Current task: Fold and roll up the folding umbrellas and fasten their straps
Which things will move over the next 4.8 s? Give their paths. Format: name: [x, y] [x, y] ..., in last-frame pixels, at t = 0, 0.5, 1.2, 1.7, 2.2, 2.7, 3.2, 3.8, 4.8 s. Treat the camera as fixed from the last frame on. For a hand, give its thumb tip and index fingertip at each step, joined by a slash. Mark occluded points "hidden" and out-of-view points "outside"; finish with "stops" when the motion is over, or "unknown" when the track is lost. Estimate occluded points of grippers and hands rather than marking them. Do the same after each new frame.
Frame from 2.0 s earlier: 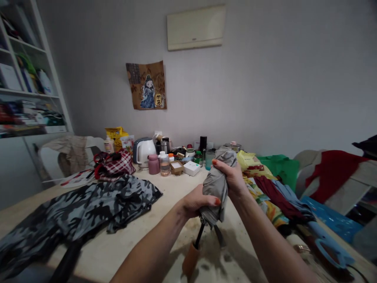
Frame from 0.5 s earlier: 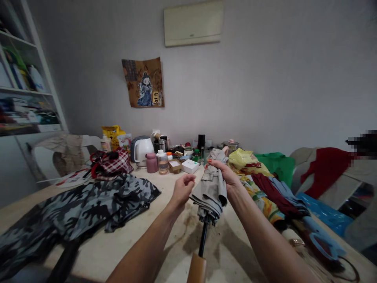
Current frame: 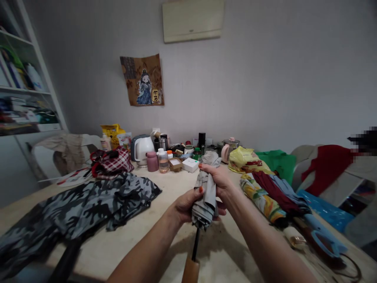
grey folding umbrella with wooden handle: [204, 197] [206, 192] [206, 193] [186, 181] [179, 181] [204, 196] [206, 199] [201, 196] [205, 200]
left hand: [202, 189]/[218, 199] [218, 203]/[214, 190] [205, 199]/[216, 196] unknown
right hand: [200, 165]/[202, 164] [198, 166]/[207, 156] [201, 163]/[204, 159] [190, 173]/[189, 167] [184, 182]/[184, 189] [196, 160]/[203, 163] [205, 169]/[211, 167] [206, 150]/[215, 156] [206, 162]/[212, 167]

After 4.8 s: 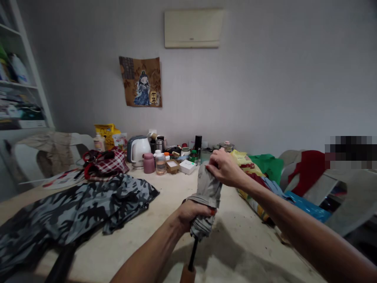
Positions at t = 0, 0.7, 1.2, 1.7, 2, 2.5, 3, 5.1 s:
grey folding umbrella with wooden handle: [206, 200] [201, 206] [198, 200] [198, 197] [195, 192] [205, 202] [200, 200] [203, 188]
left hand: [212, 212]/[212, 205] [197, 222]/[218, 209] [201, 205]/[213, 198] [202, 198]/[210, 195] [206, 196]/[199, 192] [212, 219]/[208, 181] [207, 216]/[204, 179] unknown

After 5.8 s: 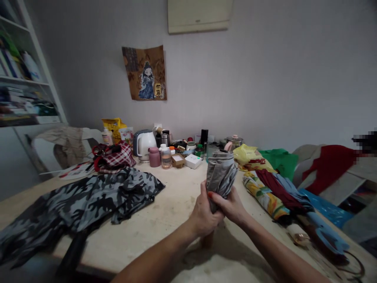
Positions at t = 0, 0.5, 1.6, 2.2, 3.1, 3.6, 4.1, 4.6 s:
grey folding umbrella with wooden handle: [218, 186] [217, 184] [203, 207] [206, 216] [226, 187] [277, 184] [290, 194] [290, 194]
camouflage folding umbrella: [94, 200] [94, 200] [94, 200] [94, 200] [94, 200] [94, 200] [94, 200] [87, 204]
left hand: [223, 208]/[212, 181] [219, 212]/[209, 188] [184, 166]/[185, 168] [189, 183]/[197, 170] [172, 169]/[169, 168] [185, 175]/[182, 172] [169, 198]/[168, 188] [91, 236]/[79, 234]
right hand: [209, 192]/[208, 184] [208, 188]/[209, 184] [203, 218]/[196, 208] [212, 218]/[192, 220] [220, 193]/[215, 185] [274, 184]/[275, 181] [207, 194]/[206, 188] [211, 196]/[208, 192]

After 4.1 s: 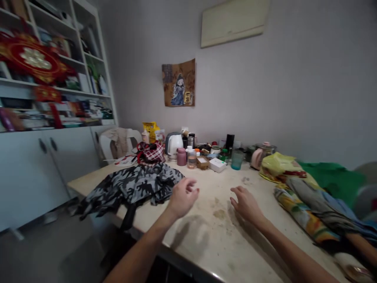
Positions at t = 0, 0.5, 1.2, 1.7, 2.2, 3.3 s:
camouflage folding umbrella: [139, 186] [138, 186] [222, 202] [230, 171] [191, 144] [199, 178]
left hand: [198, 192]/[198, 184] [139, 210]/[132, 207] [200, 152]/[200, 151] [201, 133]/[198, 127] [204, 115]/[202, 109] [231, 162]/[240, 149]
right hand: [232, 198]/[231, 193] [237, 201]/[233, 197] [253, 182]/[251, 183] unknown

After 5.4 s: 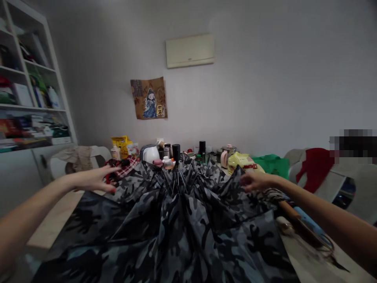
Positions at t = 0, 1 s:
camouflage folding umbrella: [178, 208] [179, 219]
left hand: [122, 187]/[128, 167] [186, 203]/[186, 179]
right hand: [244, 189]/[242, 187] [171, 197]/[175, 172]

